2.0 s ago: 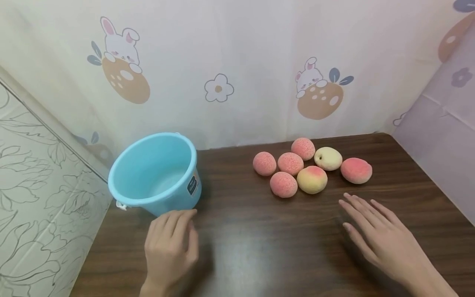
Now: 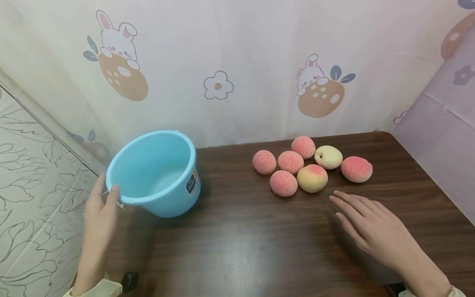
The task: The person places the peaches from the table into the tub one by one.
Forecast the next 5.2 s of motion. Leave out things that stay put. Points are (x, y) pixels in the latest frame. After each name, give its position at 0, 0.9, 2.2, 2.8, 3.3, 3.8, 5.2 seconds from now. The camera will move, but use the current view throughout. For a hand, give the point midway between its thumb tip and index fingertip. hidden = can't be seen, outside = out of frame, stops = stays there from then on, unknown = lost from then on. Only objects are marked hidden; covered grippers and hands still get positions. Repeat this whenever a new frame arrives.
light blue plastic tub: (154, 173) (157, 174) (167, 183) hidden hidden (173, 189) (175, 191)
left hand: (113, 177) (116, 179) (124, 185) unknown
right hand: (342, 208) (329, 200) (312, 193) (306, 190) (299, 187) (291, 183) (285, 183)

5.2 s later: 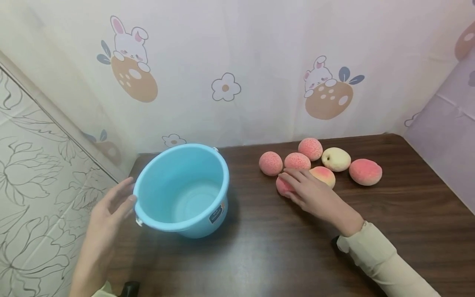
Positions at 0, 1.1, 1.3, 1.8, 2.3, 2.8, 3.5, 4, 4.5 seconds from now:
light blue plastic tub: (183, 191) (183, 191) (183, 191) (183, 191) (183, 192) (183, 192) (190, 194) (194, 196) (194, 196)
pink and yellow peach: (289, 185) (289, 184) (288, 184) (287, 184) (286, 183) (284, 180) (281, 174) (276, 168) (266, 163)
left hand: (139, 185) (142, 190) (143, 189) (143, 190) (144, 189) (144, 189) (151, 190) (156, 191) (156, 190)
right hand: (291, 185) (291, 188) (290, 190) (290, 190) (289, 188) (287, 184) (285, 178) (278, 174) (267, 169)

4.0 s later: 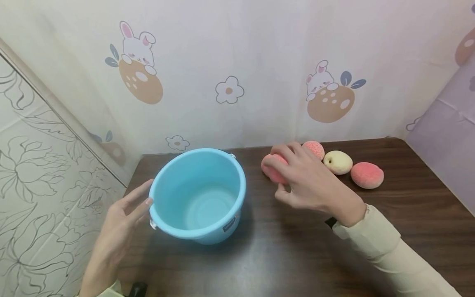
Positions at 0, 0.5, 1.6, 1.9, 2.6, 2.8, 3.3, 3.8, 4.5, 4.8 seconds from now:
pink and yellow peach: (278, 169) (268, 164) (229, 161) (220, 162) (209, 175) (208, 178) (210, 195) (214, 204) (222, 209) (223, 210)
right hand: (280, 175) (269, 170) (232, 170) (222, 170) (213, 186) (208, 190) (210, 206) (215, 214) (224, 216) (223, 217)

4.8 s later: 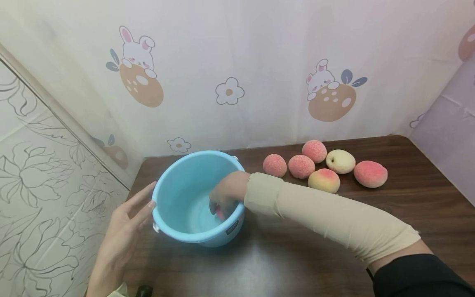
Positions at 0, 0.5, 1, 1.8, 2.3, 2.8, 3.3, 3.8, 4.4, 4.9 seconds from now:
right hand: (226, 219) (224, 219) (220, 212) (220, 170) (229, 155) (245, 144) (253, 147) (264, 152) (273, 157) (273, 163)

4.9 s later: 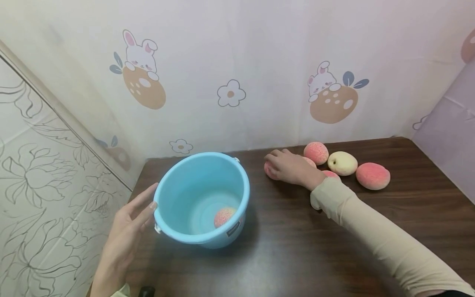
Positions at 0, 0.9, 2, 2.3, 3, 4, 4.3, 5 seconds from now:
pink and yellow peach: (275, 167) (275, 168) hidden hidden (271, 158) (246, 145) (238, 150) (219, 176)
right hand: (275, 165) (271, 168) (268, 166) (269, 165) (268, 158) (241, 147) (234, 151) (217, 185)

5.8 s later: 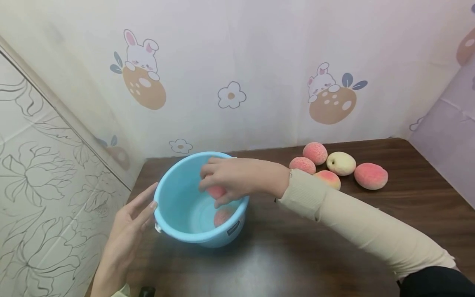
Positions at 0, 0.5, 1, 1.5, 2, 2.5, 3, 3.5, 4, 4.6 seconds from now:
pink and yellow peach: (217, 188) (221, 189) (222, 192) (222, 192) (222, 199) (222, 200) (220, 203) (203, 219) stops
right hand: (217, 203) (220, 204) (224, 205) (222, 204) (224, 208) (223, 206) (222, 208) (219, 203) (216, 197) (217, 182)

